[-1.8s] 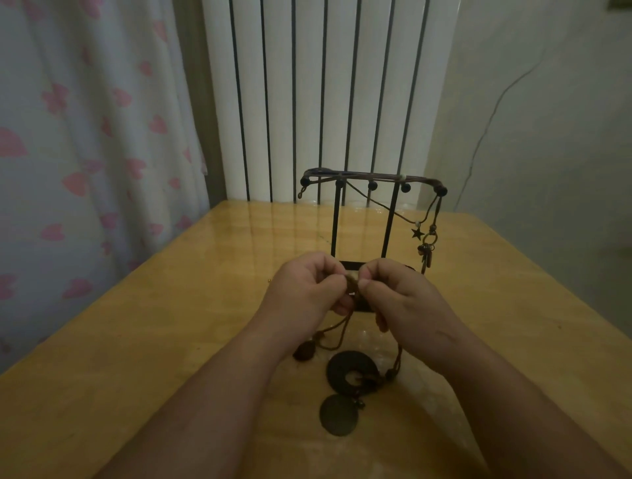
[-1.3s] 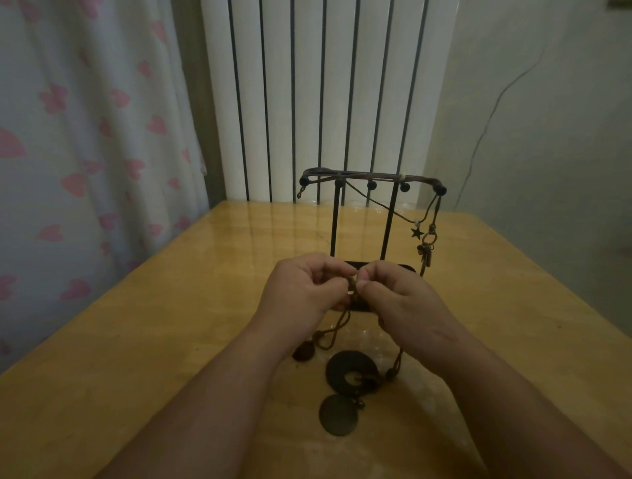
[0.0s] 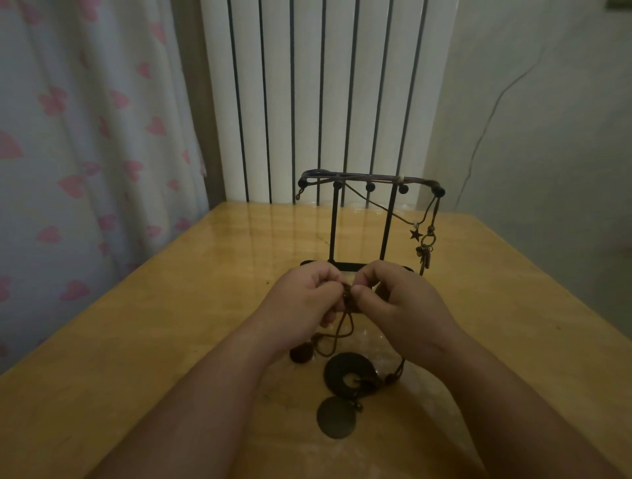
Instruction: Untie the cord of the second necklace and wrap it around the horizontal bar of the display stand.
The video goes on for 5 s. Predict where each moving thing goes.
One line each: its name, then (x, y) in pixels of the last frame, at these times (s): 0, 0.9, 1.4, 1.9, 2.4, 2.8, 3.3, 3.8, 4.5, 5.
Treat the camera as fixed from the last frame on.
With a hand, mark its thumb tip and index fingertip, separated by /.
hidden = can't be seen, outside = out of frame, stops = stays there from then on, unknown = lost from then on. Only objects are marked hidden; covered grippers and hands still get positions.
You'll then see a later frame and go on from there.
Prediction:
left hand: (340, 284)/(353, 292) (344, 274)/(355, 285) (342, 271)/(345, 278) (346, 278)/(351, 278) (341, 281)/(356, 288) (340, 277)/(352, 287) (340, 276)/(350, 285) (336, 276)/(349, 287) (343, 273)/(352, 287) (341, 270)/(349, 285)
right hand: (350, 285)/(348, 289) (352, 273)/(349, 282) (361, 267)/(353, 276) (357, 271)/(351, 278) (360, 272)/(346, 287) (348, 281)/(348, 278) (351, 276)/(348, 279) (355, 275)/(347, 280) (349, 281)/(346, 277) (360, 276)/(351, 263)

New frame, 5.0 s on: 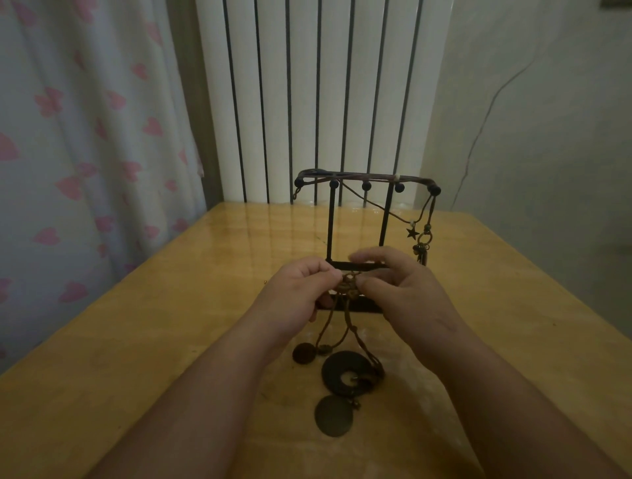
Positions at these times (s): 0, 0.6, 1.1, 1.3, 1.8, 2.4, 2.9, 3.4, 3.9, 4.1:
left hand: (338, 269)/(346, 284) (336, 273)/(346, 284) (337, 276)/(346, 287) (334, 276)/(343, 290) (340, 278)/(348, 290) (345, 281)/(353, 293) (336, 271)/(344, 286) (333, 273)/(343, 279) (321, 270)/(335, 258) (325, 271)/(342, 265)
right hand: (357, 274)/(348, 262) (354, 277)/(347, 278) (354, 279)/(348, 270) (348, 283)/(339, 282) (355, 273)/(351, 275) (370, 287)/(359, 270) (373, 269)/(362, 254) (368, 267)/(359, 282) (363, 275)/(353, 284) (355, 271)/(349, 289)

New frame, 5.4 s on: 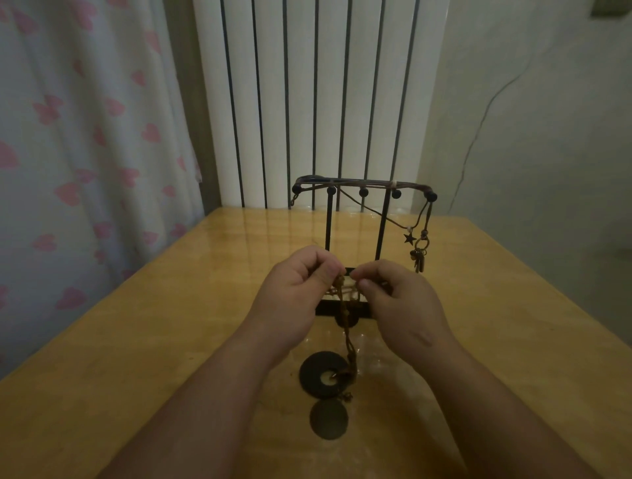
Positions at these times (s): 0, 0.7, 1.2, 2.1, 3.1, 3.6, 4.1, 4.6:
brown cord necklace with ring and disc pendants: (330, 360) (331, 351) (380, 354) (372, 353) (365, 353) (362, 353) (355, 352) (354, 350)
left hand: (335, 257)/(348, 272) (319, 250)/(334, 265) (328, 273)/(335, 284) (316, 267)/(331, 264) (344, 281)/(348, 278) (331, 280)/(345, 292) (331, 275)/(342, 286) (329, 275)/(340, 287)
right hand: (361, 276)/(346, 266) (365, 283)/(354, 285) (369, 282)/(361, 297) (357, 298)/(356, 276) (352, 297)/(349, 285) (354, 288)/(346, 287) (356, 288)/(348, 282) (357, 275)/(350, 276)

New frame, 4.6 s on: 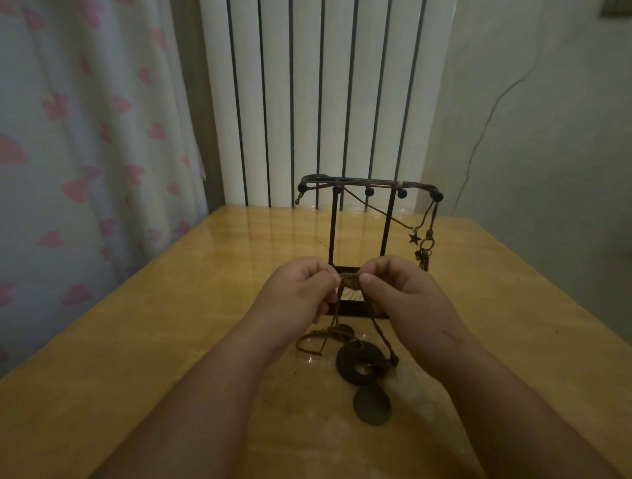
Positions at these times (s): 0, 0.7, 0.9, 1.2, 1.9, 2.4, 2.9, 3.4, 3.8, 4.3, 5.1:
brown cord necklace with ring and disc pendants: (359, 350) (360, 351) (358, 349) (347, 350) (346, 349) (342, 351) (339, 350) (335, 346) (335, 349) (336, 351) (340, 352)
left hand: (334, 273)/(346, 286) (342, 278)/(351, 281) (340, 283)/(350, 287) (332, 282)/(347, 285) (294, 262)/(295, 250) (350, 283)/(358, 275) (347, 281)/(354, 273) (325, 262)/(338, 282) (329, 276)/(334, 280) (333, 279)/(339, 285) (336, 285)/(348, 298)
right hand: (362, 274)/(355, 275) (359, 281)/(356, 278) (368, 279)/(366, 268) (365, 292)/(348, 270) (380, 292)/(375, 280) (375, 286)/(367, 280) (366, 277)/(361, 294) (356, 287)/(351, 293) (377, 280)/(371, 269) (369, 285)/(363, 307) (411, 245)/(393, 255)

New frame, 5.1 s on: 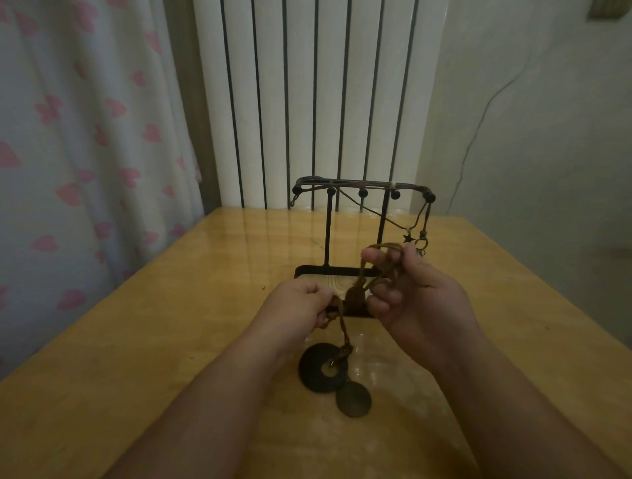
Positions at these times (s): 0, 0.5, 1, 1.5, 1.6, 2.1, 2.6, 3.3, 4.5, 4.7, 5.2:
brown cord necklace with ring and disc pendants: (335, 352) (333, 347) (333, 346) (361, 337) (364, 341) (383, 350) (387, 349) (388, 359) stops
left hand: (331, 286)/(342, 299) (352, 283)/(356, 289) (338, 278)/(354, 272) (339, 276)/(344, 275) (338, 276)/(341, 282) (331, 304)/(349, 282) (319, 277)/(332, 259) (321, 277)/(332, 265) (318, 263)/(325, 250) (326, 266)/(332, 260) (347, 284)/(351, 285)
right hand: (403, 246)/(386, 255) (365, 267)/(357, 288) (379, 280)/(361, 275) (361, 290)/(346, 293) (361, 293)/(349, 301) (384, 291)/(383, 302) (383, 299)/(378, 315) (335, 296)/(332, 276) (362, 282)/(348, 292) (359, 283)/(347, 289) (353, 285)/(341, 277)

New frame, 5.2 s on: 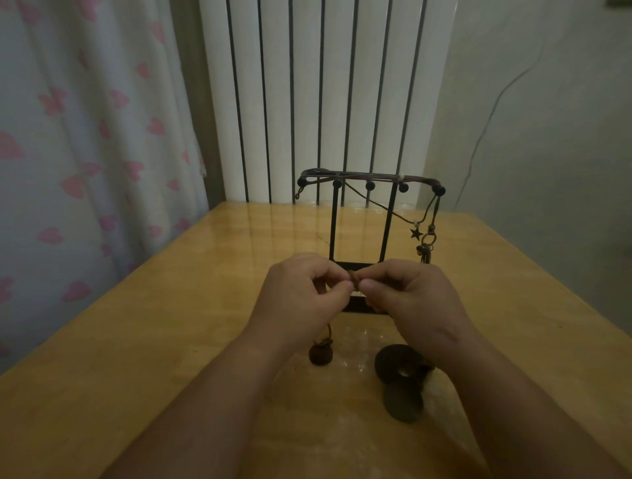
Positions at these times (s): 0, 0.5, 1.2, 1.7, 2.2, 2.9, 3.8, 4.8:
left hand: (353, 279)/(358, 279) (347, 280)/(353, 283) (351, 290)/(357, 295) (350, 289)/(352, 291) (349, 285)/(350, 290) (344, 279)/(350, 288) (343, 271)/(348, 283) (351, 286)/(348, 295)
right hand: (360, 279)/(347, 271) (353, 281)/(344, 269) (354, 295)/(350, 292) (348, 289)/(349, 288) (348, 289)/(346, 288) (354, 284)/(350, 286) (359, 269)/(349, 272) (349, 288)/(344, 286)

